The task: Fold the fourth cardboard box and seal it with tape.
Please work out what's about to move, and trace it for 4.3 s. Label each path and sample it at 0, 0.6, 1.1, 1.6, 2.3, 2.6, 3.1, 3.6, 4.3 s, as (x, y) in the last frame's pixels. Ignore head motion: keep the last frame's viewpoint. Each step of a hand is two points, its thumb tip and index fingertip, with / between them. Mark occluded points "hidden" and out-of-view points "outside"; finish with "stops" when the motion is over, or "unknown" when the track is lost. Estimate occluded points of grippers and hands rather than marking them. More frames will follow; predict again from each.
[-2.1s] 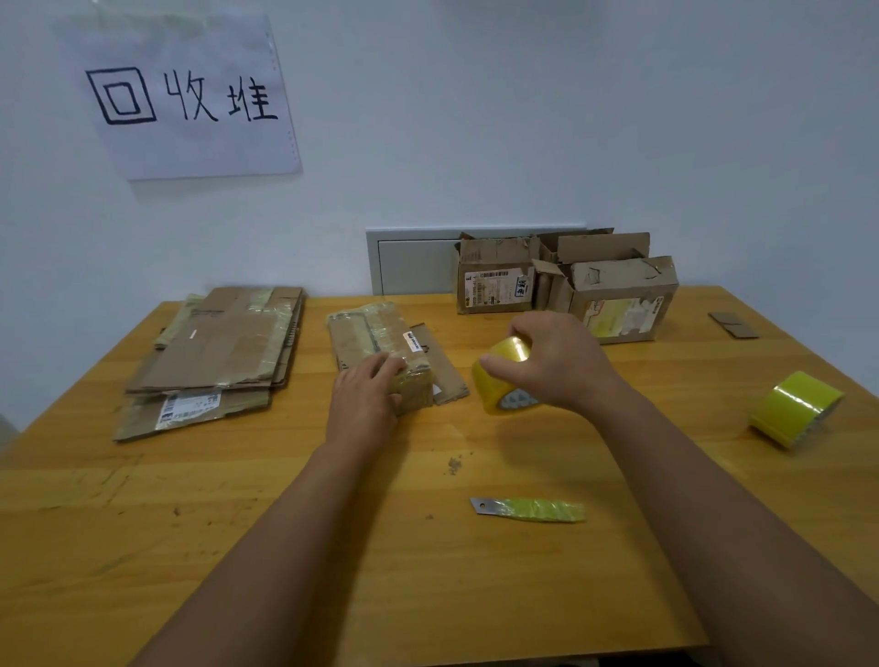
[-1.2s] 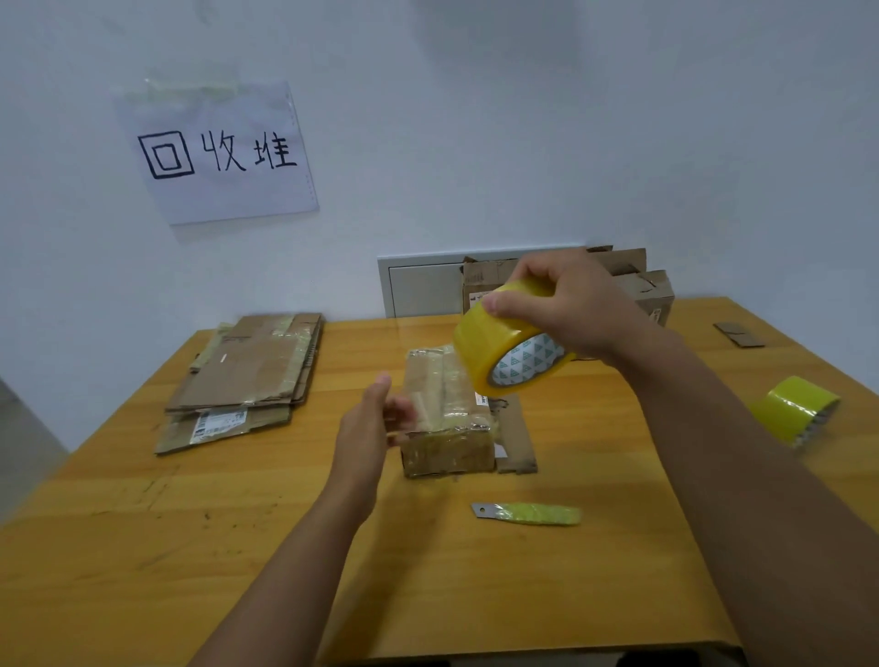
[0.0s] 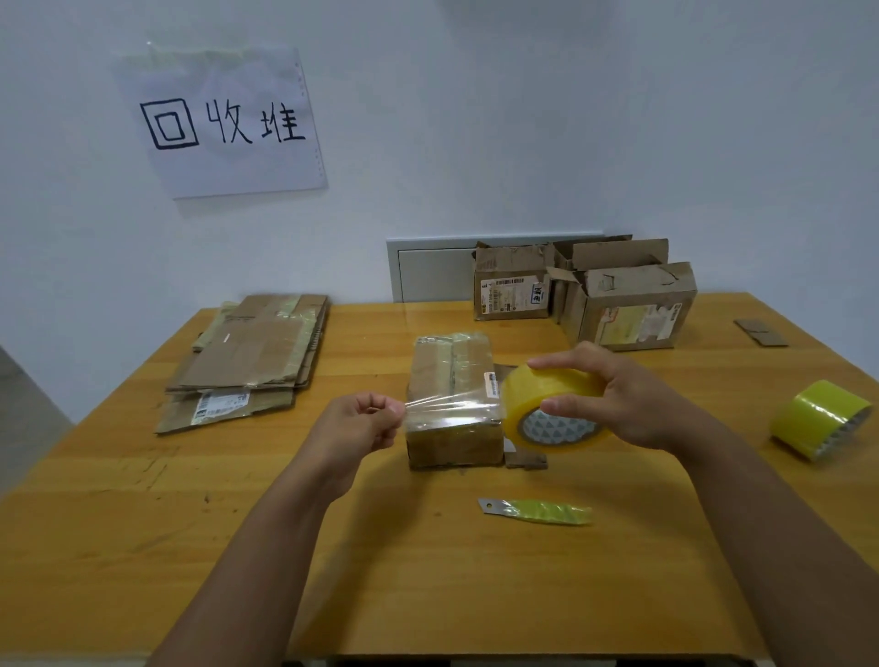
small taped cardboard box: (455, 400) (455, 400) (455, 400) (457, 399) (457, 395) (459, 396) (458, 392) (447, 387) (444, 385)
amber roll of clear packing tape: (554, 406) (571, 423) (568, 429) (567, 434) (575, 427) (616, 427) (637, 426) (649, 423) (643, 420)
left hand: (399, 408)/(402, 413) (405, 398)/(396, 405) (404, 411)/(387, 411) (409, 419)/(431, 404) (478, 461)/(480, 414) (478, 460)/(481, 410) (460, 450)/(481, 407) (454, 434)/(470, 400) (455, 430)/(461, 399)
right hand: (550, 406)/(528, 362) (551, 416)/(528, 378) (540, 426)/(524, 388) (540, 431)/(524, 397) (588, 440)/(578, 375) (638, 427)/(636, 376) (657, 427)/(668, 396) (679, 426)/(731, 387) (535, 503)/(540, 500)

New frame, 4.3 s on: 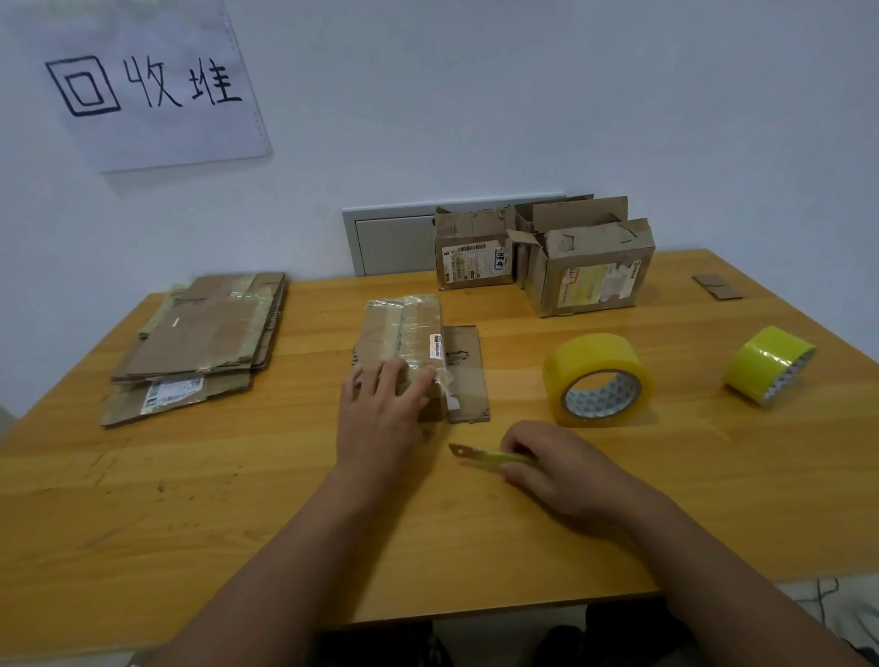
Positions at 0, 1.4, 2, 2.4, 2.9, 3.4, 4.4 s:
small taped cardboard box: (404, 356) (402, 354) (401, 357) (400, 357) (401, 356) (402, 356) (362, 348)
blade with yellow taped handle: (497, 458) (494, 406) (492, 413) (497, 432) (495, 493) stops
left hand: (417, 400)/(421, 369) (432, 391)/(423, 375) (429, 395)/(424, 372) (426, 396)/(423, 374) (428, 394)/(424, 379) (429, 394)/(424, 376) (357, 389)/(368, 363)
right hand: (496, 465)/(501, 462) (490, 396)/(478, 378) (485, 402)/(472, 391) (487, 423)/(467, 414) (482, 463)/(461, 455) (460, 363)/(465, 378) (502, 343)/(500, 350)

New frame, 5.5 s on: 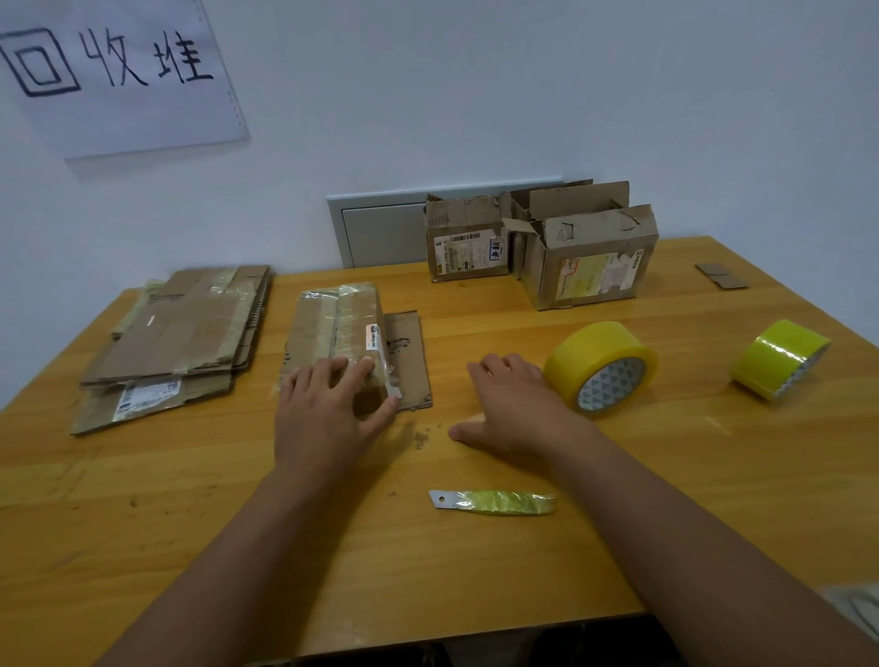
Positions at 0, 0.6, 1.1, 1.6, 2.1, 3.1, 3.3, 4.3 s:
left hand: (393, 398)/(361, 367) (361, 407)/(353, 367) (307, 381)/(288, 356) (322, 386)/(314, 362) (318, 393)/(314, 368) (283, 401)/(295, 359) (321, 397)/(319, 367) (371, 377)/(359, 368)
right hand: (448, 423)/(466, 368) (374, 391)/(381, 350) (379, 398)/(386, 355) (376, 367)/(384, 386) (364, 379)/(372, 358) (394, 382)/(390, 373) (393, 372)/(390, 385) (396, 377)/(387, 377)

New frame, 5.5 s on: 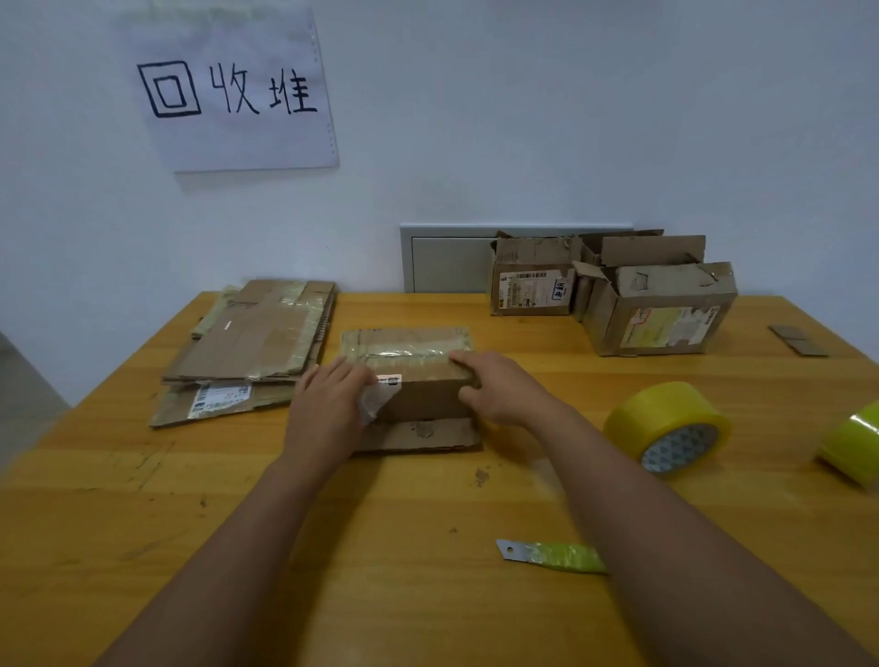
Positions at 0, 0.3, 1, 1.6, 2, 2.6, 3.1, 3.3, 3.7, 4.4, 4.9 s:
small taped cardboard box: (405, 380) (425, 359) (450, 371) (455, 368) (459, 373) (461, 380) stops
amber roll of clear packing tape: (668, 429) (668, 429) (668, 429) (668, 429) (672, 444) (640, 427) (668, 446) (667, 439) (652, 405) (567, 366) (572, 388)
left hand: (365, 415)/(374, 391) (443, 385)/(438, 377) (430, 399)/(440, 370) (449, 397)/(451, 373) (459, 405)/(466, 383) (528, 450)/(540, 419) (537, 456)/(541, 459) (545, 464)/(541, 462) (513, 443)/(515, 435) (414, 365)/(419, 365) (416, 376)/(417, 380)
right hand: (462, 387)/(451, 347) (443, 406)/(443, 381) (484, 386)/(487, 362) (517, 386)/(512, 356) (610, 436)/(625, 399) (576, 416)/(600, 393) (619, 434)/(642, 414) (620, 432)/(644, 412) (613, 399)/(636, 376) (535, 347)/(556, 329) (536, 394)/(540, 342)

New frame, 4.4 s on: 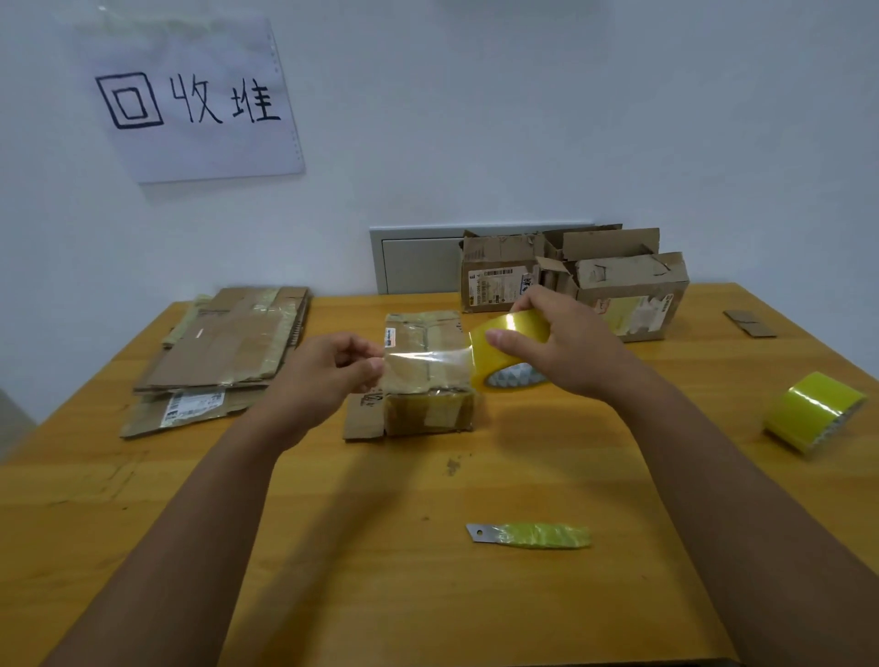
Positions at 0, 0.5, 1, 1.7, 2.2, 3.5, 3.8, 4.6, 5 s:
small taped cardboard box: (424, 374) (424, 374) (424, 374) (420, 373) (418, 368) (415, 366) (409, 365) (393, 367) (376, 369)
amber roll of clear packing tape: (514, 351) (522, 374) (525, 381) (512, 396) (505, 396) (541, 395) (536, 397) (573, 389) (590, 386)
left hand: (379, 361)/(384, 360) (384, 372)/(384, 376) (387, 365)/(385, 384) (381, 383)/(366, 380) (374, 381)/(371, 370) (452, 411)/(452, 378) (451, 401)/(442, 386) (429, 403)/(423, 390) (412, 403)/(406, 386)
right hand: (490, 336)/(511, 320) (496, 382)/(499, 333) (497, 387)/(502, 344) (484, 396)/(487, 353) (479, 393)/(484, 348) (561, 399)/(579, 355) (548, 412)/(563, 382) (588, 396)/(609, 373) (610, 387)/(641, 365)

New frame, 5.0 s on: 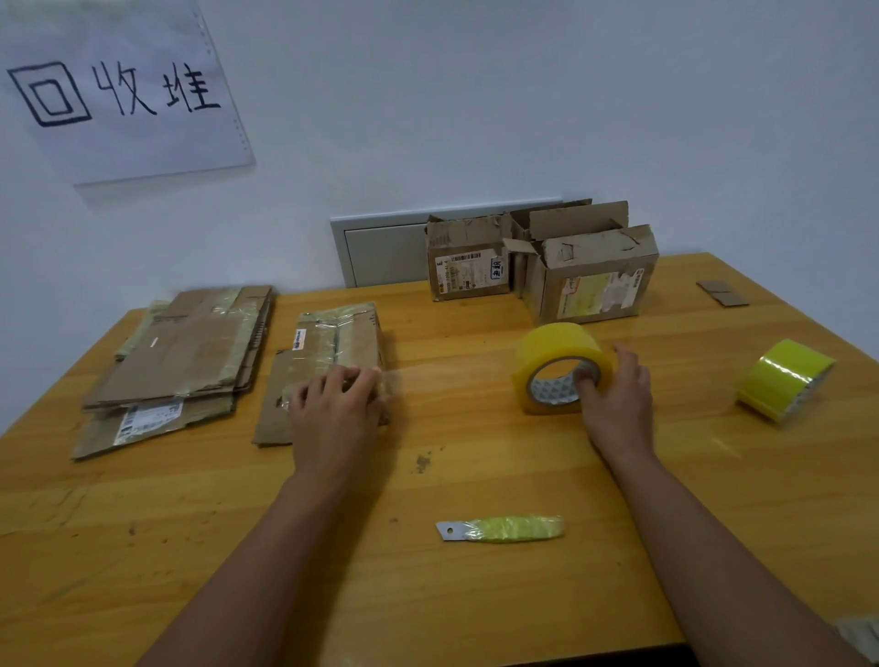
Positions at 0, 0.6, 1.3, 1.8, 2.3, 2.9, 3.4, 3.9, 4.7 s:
amber roll of clear packing tape: (562, 369) (486, 372) stops
blade with yellow taped handle: (500, 528) (492, 532) (417, 382) (416, 411) (408, 425) (389, 449) (414, 503) stops
left hand: (378, 399)/(370, 383) (373, 401)/(371, 376) (368, 405)/(370, 374) (370, 401)/(370, 374) (369, 397)/(370, 374) (367, 402)/(371, 373) (373, 396)/(372, 374) (359, 408)/(368, 376) (354, 402)/(367, 371)
right hand: (581, 369)/(612, 344) (499, 542)/(505, 520) (410, 381)/(409, 375) (411, 420)/(408, 385) (408, 427)/(404, 408) (383, 457)/(374, 434) (398, 461)/(384, 441) (396, 420)/(403, 384) (402, 384)/(399, 391)

